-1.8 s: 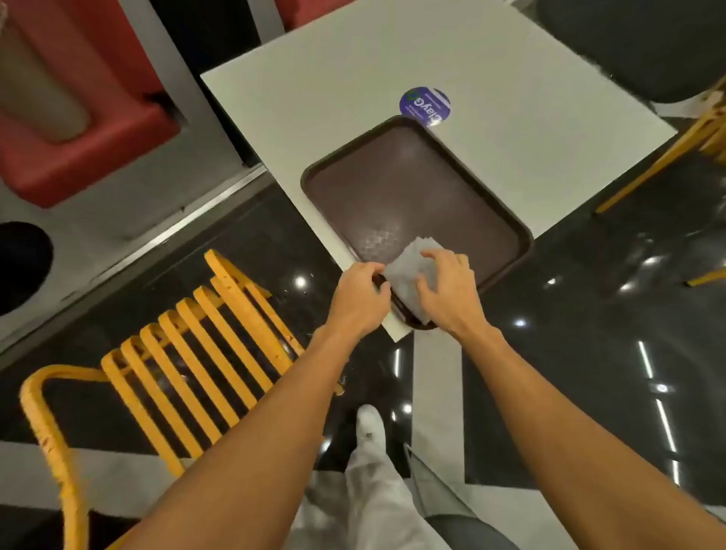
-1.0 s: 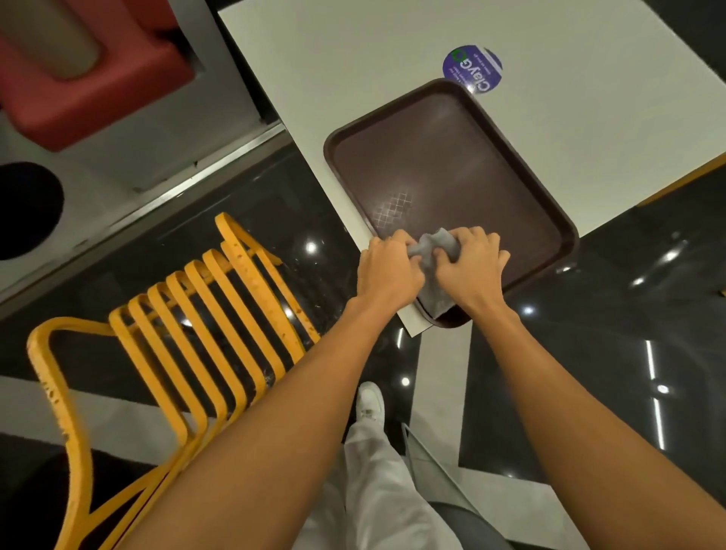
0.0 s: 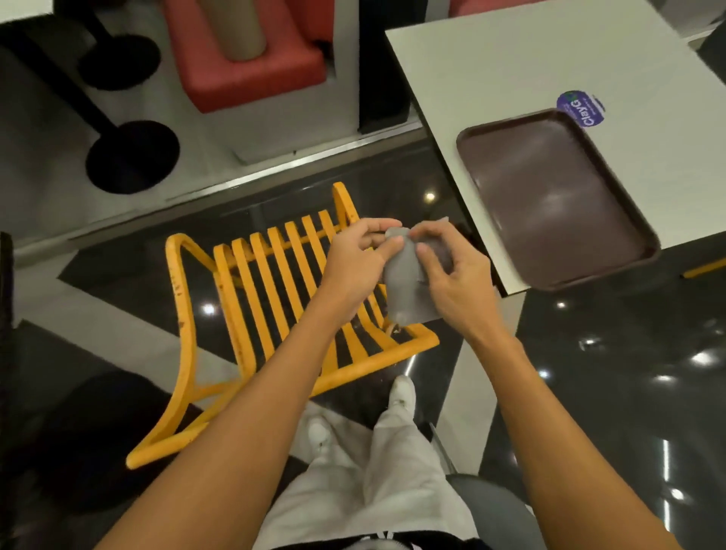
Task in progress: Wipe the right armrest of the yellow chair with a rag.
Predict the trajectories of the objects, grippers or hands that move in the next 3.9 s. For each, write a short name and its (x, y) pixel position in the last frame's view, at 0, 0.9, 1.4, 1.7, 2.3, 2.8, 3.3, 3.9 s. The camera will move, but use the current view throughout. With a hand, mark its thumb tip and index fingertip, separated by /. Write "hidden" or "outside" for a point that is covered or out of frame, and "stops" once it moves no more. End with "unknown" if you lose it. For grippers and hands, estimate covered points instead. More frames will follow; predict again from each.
gray rag: (406, 278) (433, 372) (432, 347) (427, 353) (409, 353) (420, 353) (406, 360) (426, 348)
left hand: (398, 239)/(397, 225) (385, 346)/(389, 338) (389, 351)/(396, 344) (386, 352)/(393, 346) (376, 353)/(382, 348) (372, 349)/(377, 348) stops
right hand: (421, 247)/(415, 232) (438, 358)/(443, 335) (424, 339)/(423, 330) (421, 342)/(419, 335) (399, 354)/(398, 347) (417, 342)/(416, 337) (403, 355)/(402, 348) (421, 339)/(421, 334)

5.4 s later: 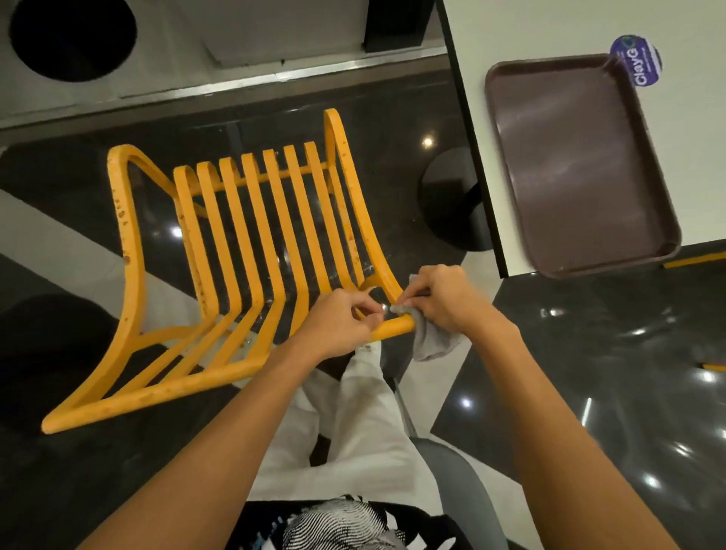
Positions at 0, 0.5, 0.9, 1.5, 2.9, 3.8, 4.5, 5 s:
gray rag: (429, 333) (431, 325) (441, 320) (428, 310) (435, 316) (428, 310) (409, 286) (408, 284)
left hand: (381, 314)/(385, 311) (389, 306)/(393, 304) (383, 304)/(387, 298) (390, 302)/(389, 290) (387, 305)/(379, 288) (393, 300)/(376, 313) (393, 301)/(375, 306) (394, 302)/(377, 305)
right hand: (404, 302)/(399, 303) (404, 300)/(397, 299) (410, 297)/(403, 297) (397, 288)/(390, 288) (405, 294)/(400, 294) (399, 287)/(395, 287) (383, 269)/(381, 269) (383, 265)/(380, 264)

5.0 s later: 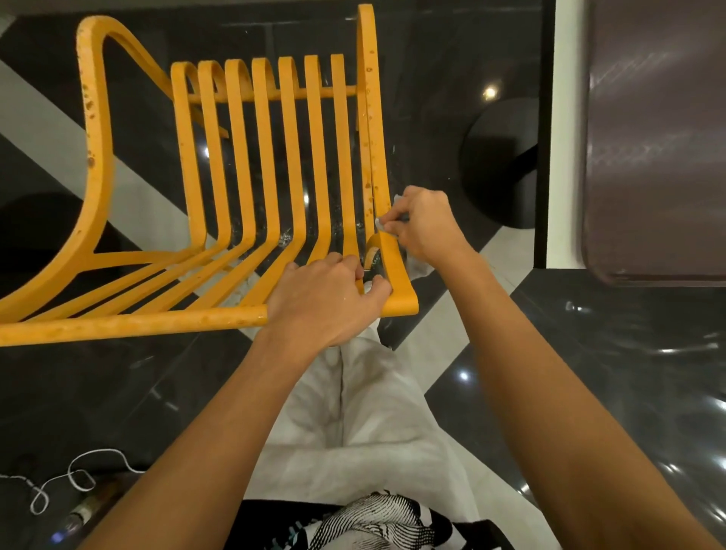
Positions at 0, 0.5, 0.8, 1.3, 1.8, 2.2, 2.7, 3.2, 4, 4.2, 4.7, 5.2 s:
gray rag: (412, 254) (416, 262) (403, 239) (408, 247) (409, 249) (400, 229) (395, 204) (394, 181) (391, 186) (387, 161) (390, 155) (390, 154)
left hand: (381, 275)/(363, 274) (380, 279)/(362, 272) (381, 279)/(363, 272) (384, 278)/(364, 272) (382, 277)/(363, 271) (382, 279)/(365, 271) (366, 202)/(363, 197) (378, 197)/(369, 179) (379, 196)/(373, 180) (381, 195)/(373, 176) (382, 181)/(371, 159) (381, 181)/(370, 159)
right hand: (385, 224)/(383, 223) (385, 228)/(384, 227) (382, 205)/(380, 205) (381, 213)/(381, 212) (385, 214)/(383, 215) (381, 202)/(381, 205) (382, 181)/(380, 179) (381, 162)/(381, 160) (380, 185)/(378, 186) (377, 161)/(375, 163) (379, 154)/(378, 155) (379, 143)/(379, 145)

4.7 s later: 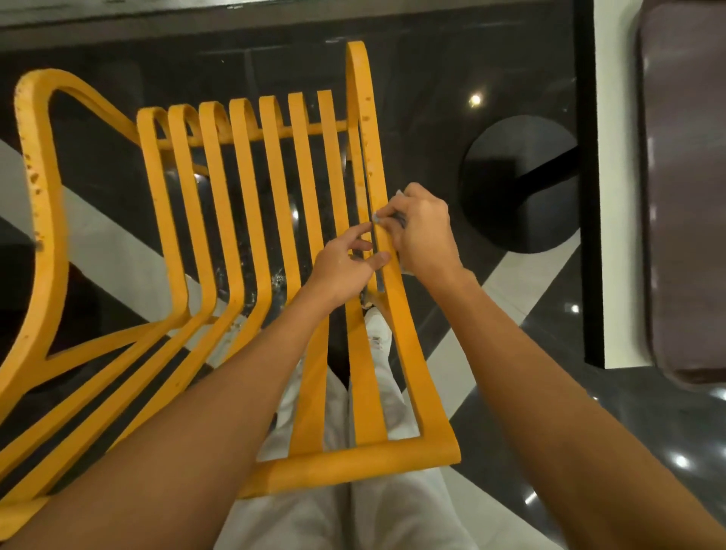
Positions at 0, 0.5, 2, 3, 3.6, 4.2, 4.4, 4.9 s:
gray rag: (396, 218) (396, 216) (404, 253) (427, 312) (388, 185) (389, 197) (385, 176) (380, 156)
left hand: (388, 249)/(373, 220) (387, 248)/(371, 220) (367, 260)/(371, 238) (369, 256)/(376, 236) (365, 231)/(369, 202) (365, 228)/(371, 199) (365, 228)/(371, 200) (370, 217)/(367, 189)
right hand: (383, 218)/(382, 218) (382, 205)/(382, 206) (381, 228)/(381, 228) (387, 279)/(388, 279) (379, 182)/(377, 185) (379, 192)/(379, 193) (377, 172)/(376, 175) (372, 151)/(371, 155)

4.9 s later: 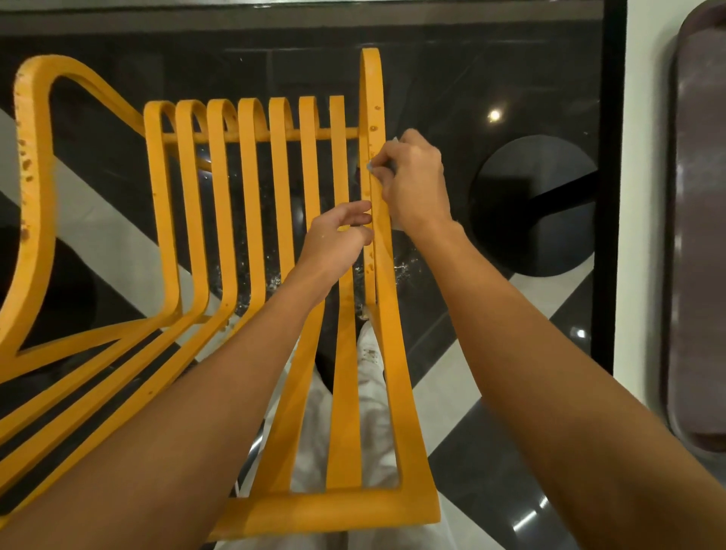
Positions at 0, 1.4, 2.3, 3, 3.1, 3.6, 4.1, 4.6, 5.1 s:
gray rag: (386, 169) (386, 139) (390, 179) (387, 187) (388, 206) (390, 160) (386, 129) (387, 134) (385, 126)
left hand: (369, 232)/(369, 202) (373, 220)/(369, 195) (366, 223)/(371, 196) (350, 226)/(359, 200) (348, 228)/(356, 202) (354, 202)/(362, 178) (379, 182)/(364, 152) stops
right hand: (377, 163)/(376, 167) (376, 137)/(377, 140) (378, 178)/(379, 183) (375, 185)/(376, 187) (374, 204)/(377, 205) (376, 153)/(377, 154) (373, 124)/(374, 128) (374, 134)/(375, 135) (375, 124)/(375, 126)

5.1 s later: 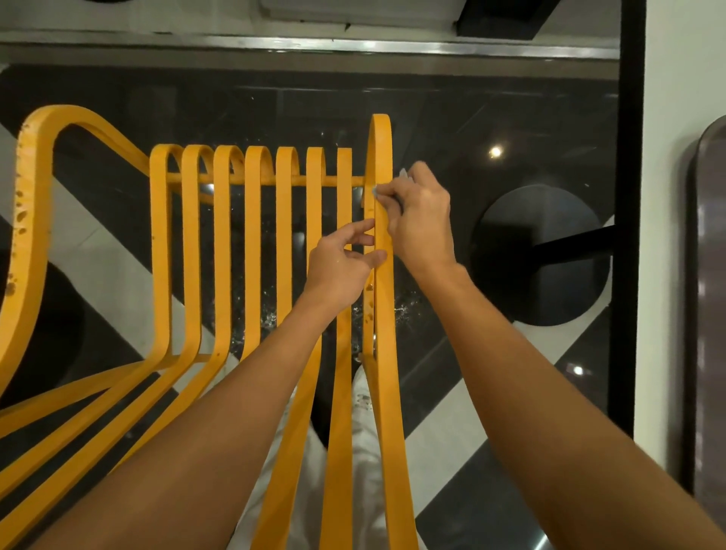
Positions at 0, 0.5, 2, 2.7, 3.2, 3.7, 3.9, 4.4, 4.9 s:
gray rag: (394, 195) (393, 154) (385, 185) (385, 227) (391, 220) (387, 205) (391, 266) (391, 251) (390, 251)
left hand: (384, 250)/(372, 217) (379, 224)/(369, 188) (362, 217)/(370, 186) (365, 249)/(371, 224) (375, 260)/(376, 235) (368, 269)/(375, 242) (373, 270)/(377, 247) (372, 279)/(377, 255) (366, 290)/(366, 262)
right hand: (383, 193)/(383, 194) (382, 154)/(383, 153) (385, 196)/(377, 187) (387, 244)/(378, 225) (391, 232)/(382, 218) (386, 216)/(379, 206) (392, 277)/(382, 266) (389, 262)/(380, 249) (383, 262)/(378, 256)

